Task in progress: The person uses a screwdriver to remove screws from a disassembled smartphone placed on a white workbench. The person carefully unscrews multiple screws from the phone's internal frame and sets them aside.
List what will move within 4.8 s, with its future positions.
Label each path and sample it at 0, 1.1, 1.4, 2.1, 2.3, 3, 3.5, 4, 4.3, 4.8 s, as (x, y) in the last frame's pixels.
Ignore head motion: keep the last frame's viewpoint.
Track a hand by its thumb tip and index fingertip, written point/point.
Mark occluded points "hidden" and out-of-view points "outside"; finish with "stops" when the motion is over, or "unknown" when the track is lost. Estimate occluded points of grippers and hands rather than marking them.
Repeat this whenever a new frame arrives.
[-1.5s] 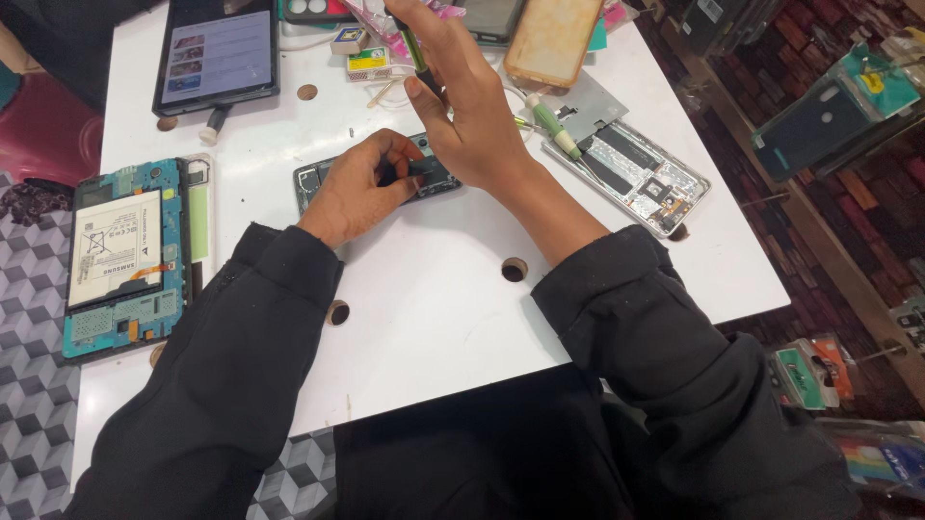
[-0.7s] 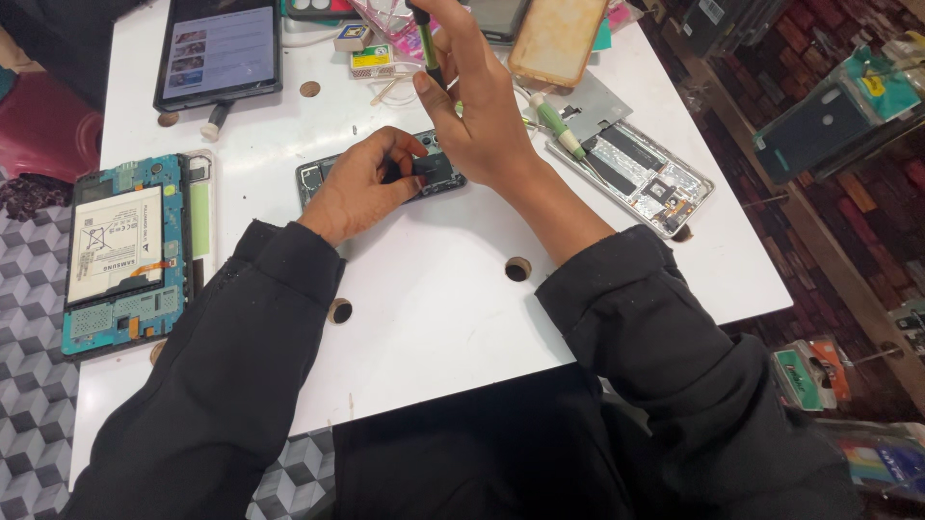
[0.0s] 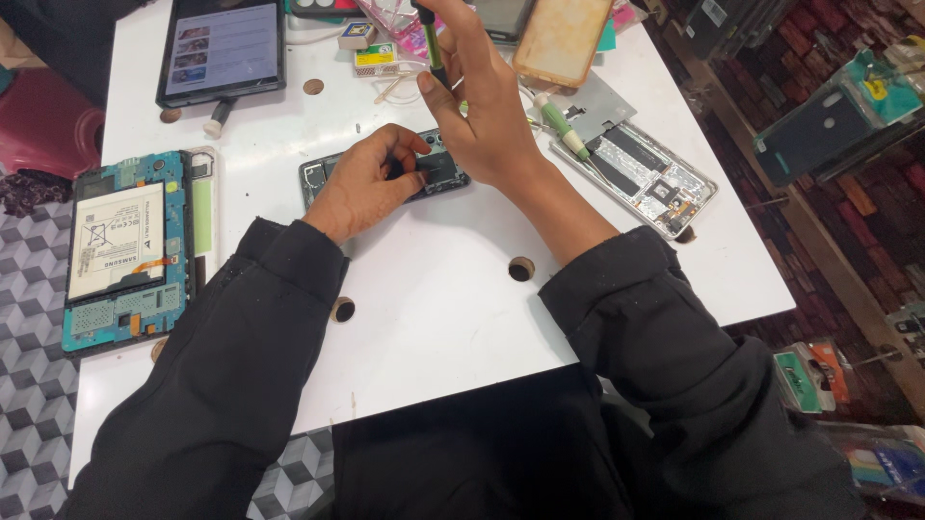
right hand: (422, 76)/(434, 7) (421, 78)/(431, 8) (422, 79)/(432, 10) (423, 79)/(433, 10) (423, 79)/(433, 10) (423, 79)/(435, 8) (423, 80)/(435, 6) (423, 79)/(435, 8) (422, 79)/(434, 7) (432, 92)/(460, 18)

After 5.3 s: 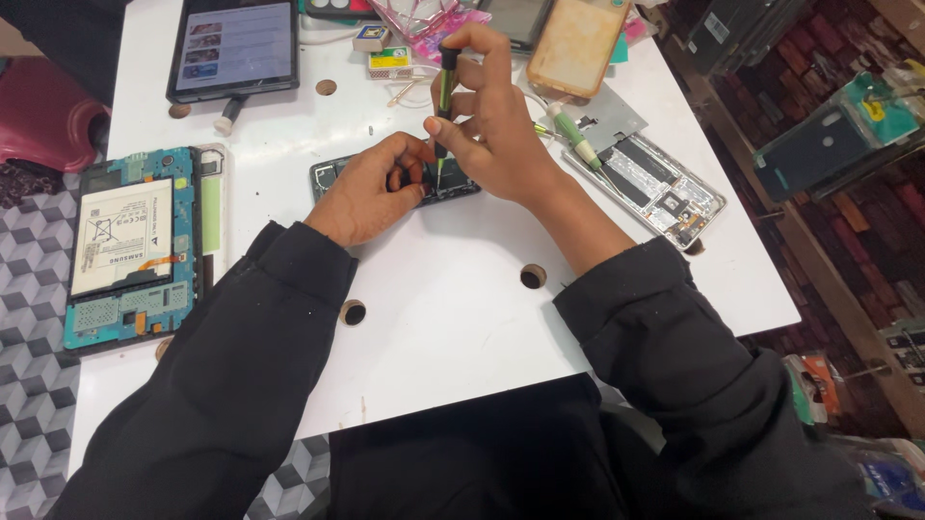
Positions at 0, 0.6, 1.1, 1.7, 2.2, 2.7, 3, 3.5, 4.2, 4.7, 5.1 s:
black and green precision screwdriver: (444, 116) (440, 131) (439, 143) (443, 136) (447, 136) (454, 134) (445, 140) stops
left hand: (419, 193)/(429, 166) (422, 196)/(421, 174) (452, 209)/(429, 187) (448, 182)/(442, 173) (452, 184)/(433, 182) (454, 194)/(437, 183) (449, 188)/(435, 183) (456, 189)/(439, 184) (239, 193)/(245, 175) (269, 202)/(257, 184) (282, 175)/(276, 170)
right hand: (427, 122)/(456, 48) (452, 148)/(447, 83) (425, 177)/(447, 98) (436, 151)/(451, 96) (437, 170)/(479, 98) (445, 148)/(485, 100) (438, 133)/(468, 115) (444, 124)/(473, 107) (439, 124)/(460, 111) (420, 142)/(473, 111) (423, 140)/(468, 107)

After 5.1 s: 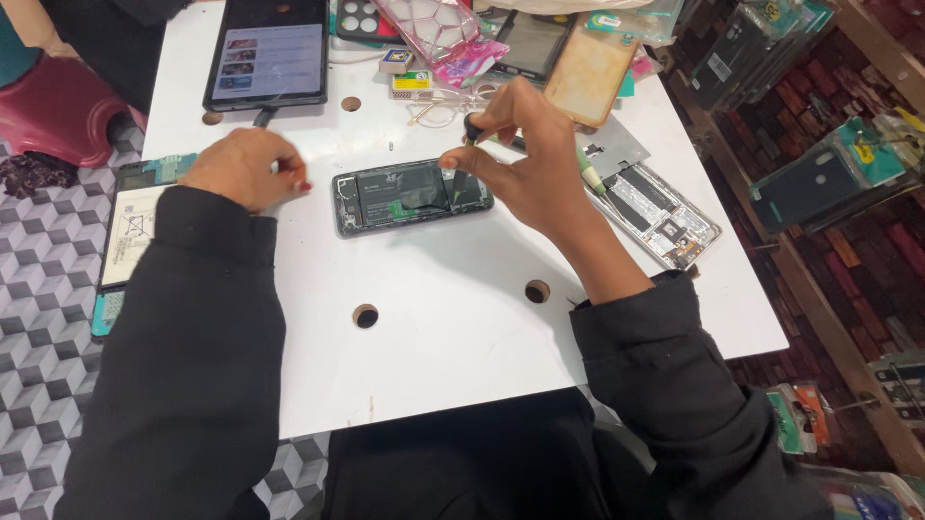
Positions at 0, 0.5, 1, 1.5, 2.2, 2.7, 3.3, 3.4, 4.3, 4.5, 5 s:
black and green precision screwdriver: (464, 162) (472, 153) (473, 154) (476, 150) (475, 150) (488, 144) (496, 147) (495, 146) (460, 160) stops
left hand: (302, 184)/(297, 178) (404, 172)/(405, 167) (415, 185)/(412, 180) (416, 187)/(411, 183) (416, 188)/(412, 186) (416, 189)/(412, 187) (418, 192)/(414, 189) (418, 192)/(414, 189) (414, 193)/(412, 192) (419, 194)/(410, 191) (422, 197)/(410, 190)
right hand: (444, 158)/(489, 130) (446, 144)/(505, 115) (448, 141)/(504, 116) (450, 135)/(506, 108) (488, 114)/(506, 98) (506, 101)/(527, 86) (513, 106)/(533, 93) (512, 105)/(533, 90) (455, 139)/(486, 130) (449, 142)/(484, 130) (451, 141)/(475, 112)

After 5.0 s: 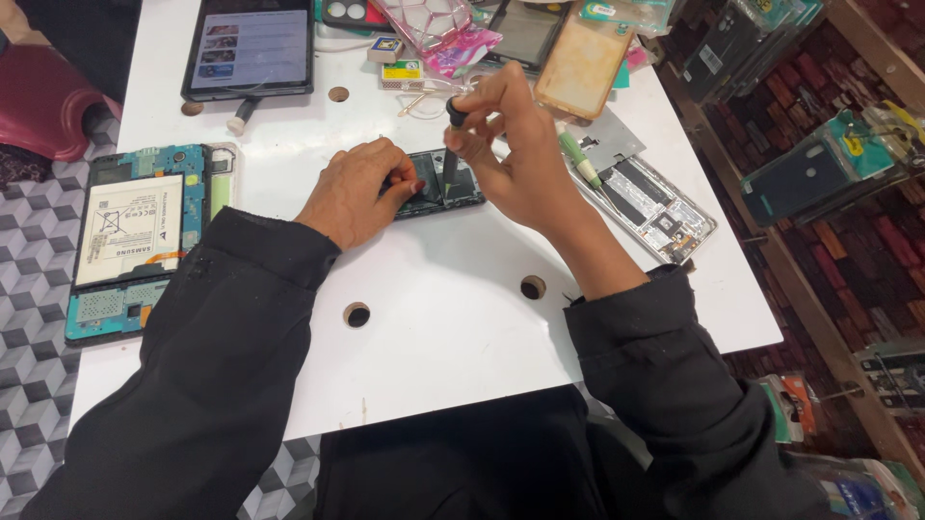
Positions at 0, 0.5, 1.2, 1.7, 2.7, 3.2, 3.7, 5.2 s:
black and green precision screwdriver: (452, 147) (456, 147) (458, 149) (461, 160) (484, 138) (488, 143) (498, 141) (494, 165)
left hand: (414, 189)/(402, 182) (415, 189)/(402, 182) (404, 155)/(407, 152) (414, 171)/(420, 164) (377, 111)/(437, 143) (436, 222)/(436, 190) stops
right hand: (445, 131)/(470, 101) (441, 140)/(471, 98) (418, 171)/(431, 139) (428, 172)/(435, 150) (456, 138)/(460, 118) (460, 143)/(467, 130) (474, 151)/(473, 143) (478, 183)/(471, 163)

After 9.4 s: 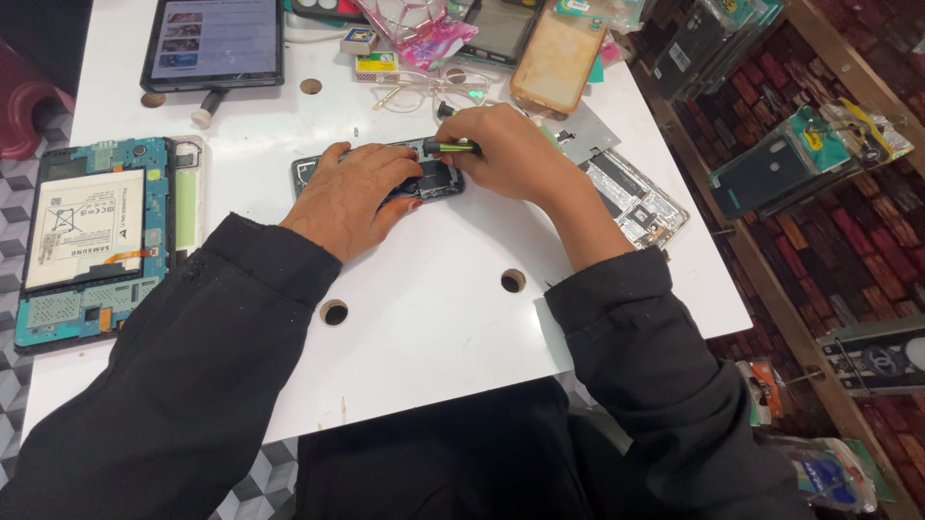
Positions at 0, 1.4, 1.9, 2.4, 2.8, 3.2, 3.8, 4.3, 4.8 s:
black and green precision screwdriver: (458, 147) (460, 138) (461, 146) (464, 148) (462, 143) (468, 144) (464, 144) (499, 73) (482, 97)
right hand: (447, 159)/(442, 144) (458, 148)/(444, 137) (447, 157)/(440, 138) (450, 166)/(446, 143) (450, 167)/(446, 140) (456, 164)/(448, 139) (452, 158)/(442, 135) (469, 78)/(466, 64) (480, 77)/(498, 31)

